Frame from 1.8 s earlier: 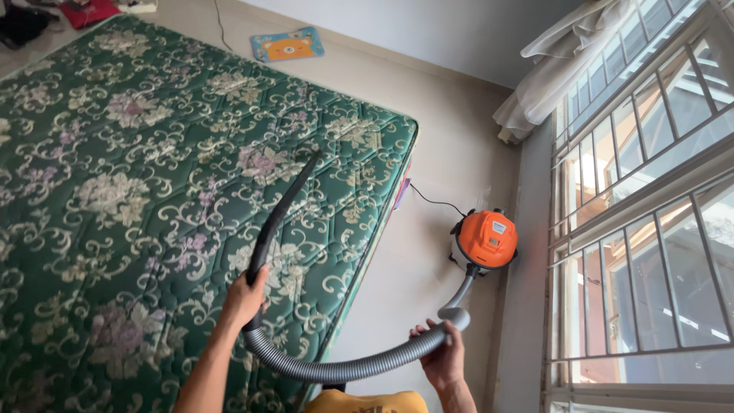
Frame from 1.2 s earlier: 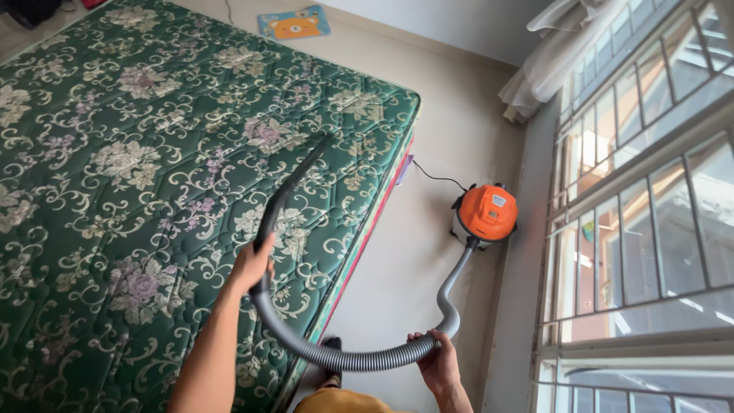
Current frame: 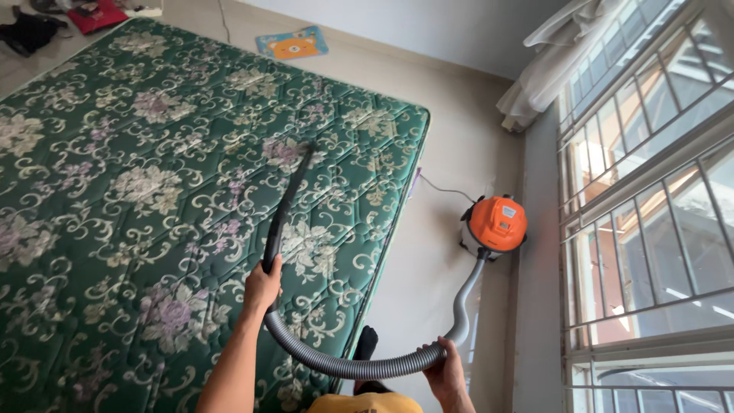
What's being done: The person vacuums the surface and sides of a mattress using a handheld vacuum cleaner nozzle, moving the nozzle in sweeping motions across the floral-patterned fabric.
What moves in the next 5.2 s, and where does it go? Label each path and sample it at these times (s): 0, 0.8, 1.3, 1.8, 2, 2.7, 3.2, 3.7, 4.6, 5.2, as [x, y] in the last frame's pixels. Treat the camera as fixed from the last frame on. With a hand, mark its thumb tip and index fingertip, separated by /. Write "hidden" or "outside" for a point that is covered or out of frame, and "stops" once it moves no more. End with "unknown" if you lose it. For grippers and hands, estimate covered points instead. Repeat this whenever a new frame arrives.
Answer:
grey vacuum hose with black nozzle: [272, 318] [295, 292] [285, 311] [280, 271] [302, 262] [308, 261] [313, 263] [331, 289] [338, 314] [343, 240]
left hand: [280, 256]/[277, 270] [291, 237]/[292, 255] [273, 251]/[277, 271] [266, 218]/[272, 237] [285, 216]/[290, 235] [300, 210]/[303, 232] [319, 206]/[317, 228] [337, 233]/[338, 241] [360, 254]/[356, 259] [360, 188]/[357, 198]
right hand: [442, 338]/[433, 342] [481, 302]/[470, 304] [495, 276]/[470, 281] [476, 281]/[458, 288] [508, 286]/[492, 289] [516, 319]/[496, 317] [510, 291]/[487, 285] [516, 271]/[491, 269] [496, 279]/[487, 283] [488, 287]/[474, 291]

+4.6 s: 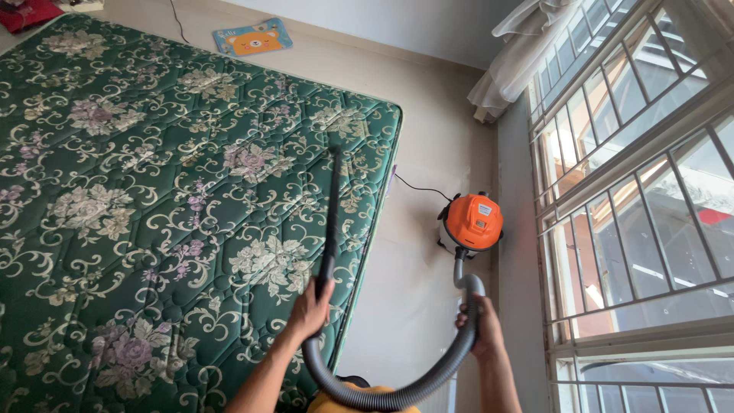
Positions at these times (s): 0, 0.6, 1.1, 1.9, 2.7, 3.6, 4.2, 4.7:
grey vacuum hose with black nozzle: [311, 348] [314, 264] [265, 357] [271, 311] [302, 313] [303, 307] [272, 369] [265, 357]
left hand: [331, 281]/[328, 284] [329, 207]/[327, 215] [276, 288]/[286, 300] [291, 247]/[295, 257] [328, 254]/[325, 260] [334, 246]/[329, 257] [299, 304]/[302, 313] [300, 295]/[299, 305]
right hand: [478, 295]/[468, 299] [469, 304]/[456, 309] [475, 288]/[457, 287] [471, 306]/[452, 312] [478, 304]/[463, 314] [471, 283]/[456, 290] [467, 307]/[457, 312] [445, 343]/[436, 353]

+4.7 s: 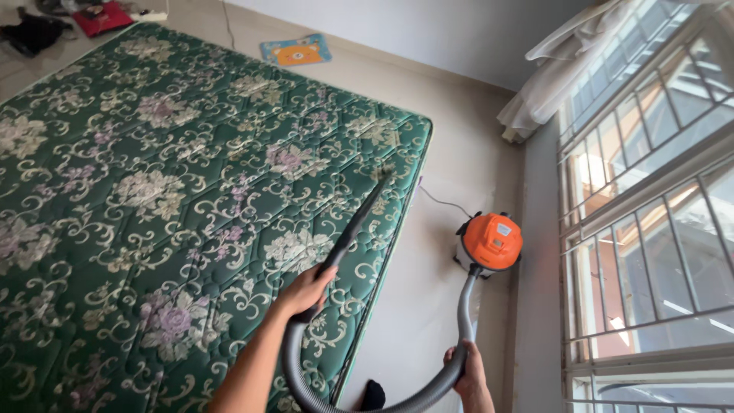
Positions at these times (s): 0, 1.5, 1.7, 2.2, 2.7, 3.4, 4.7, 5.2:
grey vacuum hose with black nozzle: [296, 327] [342, 365] [360, 323] [328, 361] [336, 323] [305, 349] [291, 322] [282, 249]
left hand: [334, 269]/[331, 281] [386, 304]/[375, 315] [400, 266]/[387, 278] [349, 298]/[349, 304] [351, 263]/[351, 274] [316, 284]/[318, 299] [285, 260]/[282, 269] [260, 197]/[272, 215]
right hand: [464, 334]/[456, 344] [458, 378]/[471, 371] [467, 384]/[487, 383] [508, 380]/[481, 361] [486, 386]/[460, 365] [477, 388]/[454, 368] [435, 309]/[412, 304] [445, 275]/[419, 267]

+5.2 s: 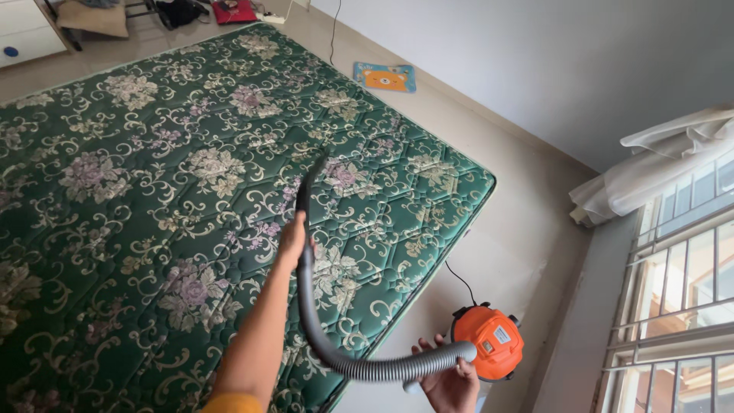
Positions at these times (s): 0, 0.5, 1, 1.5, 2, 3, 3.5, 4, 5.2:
grey vacuum hose with black nozzle: [305, 270] [321, 324] [317, 249] [335, 252] [338, 243] [322, 254] [316, 246] [314, 249] [337, 260]
left hand: [303, 211]/[309, 231] [334, 260]/[324, 253] [309, 202]/[300, 213] [327, 200]/[315, 211] [335, 196]/[320, 202] [343, 212]/[328, 208] [337, 212]/[327, 200] [340, 219]/[335, 203] [351, 215]/[338, 212]
right hand: [461, 359]/[436, 339] [478, 355]/[460, 346] [491, 341]/[464, 335] [497, 328]/[465, 325] [525, 321]/[499, 318] [478, 326]/[466, 323] [472, 321]/[458, 323] [469, 317]/[452, 319] [509, 344]/[482, 339]

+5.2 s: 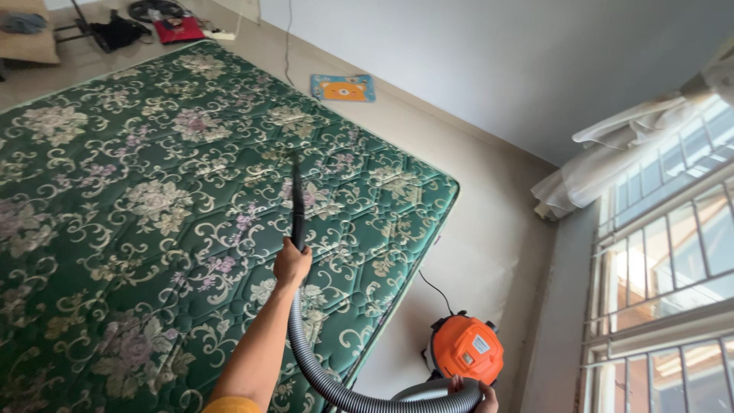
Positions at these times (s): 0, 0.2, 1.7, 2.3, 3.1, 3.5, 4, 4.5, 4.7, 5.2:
grey vacuum hose with black nozzle: [295, 298] [298, 303] [278, 348] [261, 337] [299, 326] [342, 346] [425, 327] [435, 329] [435, 337] [397, 387]
left hand: [308, 248]/[294, 245] [320, 260]/[310, 254] [298, 294]/[291, 293] [285, 286]/[278, 281] [279, 246]/[301, 255] [343, 371]/[354, 362] [328, 361]/[317, 346] [244, 324]/[232, 295] [242, 404]/[231, 379] outside/[304, 408]
right hand: [485, 373]/[458, 368] [489, 379]/[466, 373] [433, 294]/[454, 280] [379, 290]/[391, 270] [297, 311]/[296, 301] [346, 278]/[347, 283] [421, 283]/[425, 278] [444, 289]/[445, 272] [452, 299]/[451, 295] [389, 323]/[396, 323]

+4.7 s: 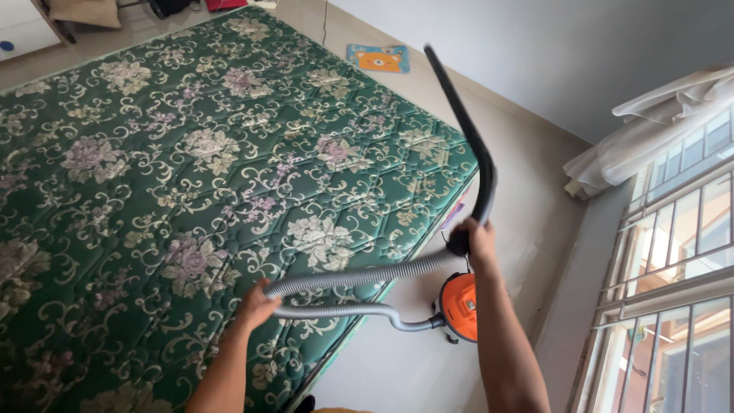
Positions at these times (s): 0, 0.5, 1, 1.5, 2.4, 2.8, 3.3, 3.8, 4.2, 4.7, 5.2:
grey vacuum hose with black nozzle: [447, 255] [411, 293] [346, 263] [322, 255] [262, 287] [286, 277] [309, 264] [334, 242] [345, 240] [357, 242] [360, 223]
orange vacuum cleaner canister: [461, 306] [461, 306] [461, 306] [461, 306] [473, 300] [447, 281] [463, 275] stops
left hand: [282, 297]/[273, 279] [316, 330]/[332, 306] [359, 192]/[362, 210] [318, 199]/[316, 208] [291, 237]/[286, 236] [317, 226]/[308, 224] [328, 214]/[323, 220] [352, 192]/[345, 199] [366, 190]/[358, 195] [373, 187]/[367, 195] [375, 175]/[369, 184]
right hand: [465, 221]/[465, 219] [409, 241]/[414, 244] [337, 233]/[375, 206] [376, 271]/[404, 258] [434, 204]/[424, 213] [364, 207]/[355, 214] [412, 195]/[404, 197] [399, 192]/[396, 193] [393, 189]/[390, 193] [412, 185]/[403, 190] [429, 193]/[419, 196]

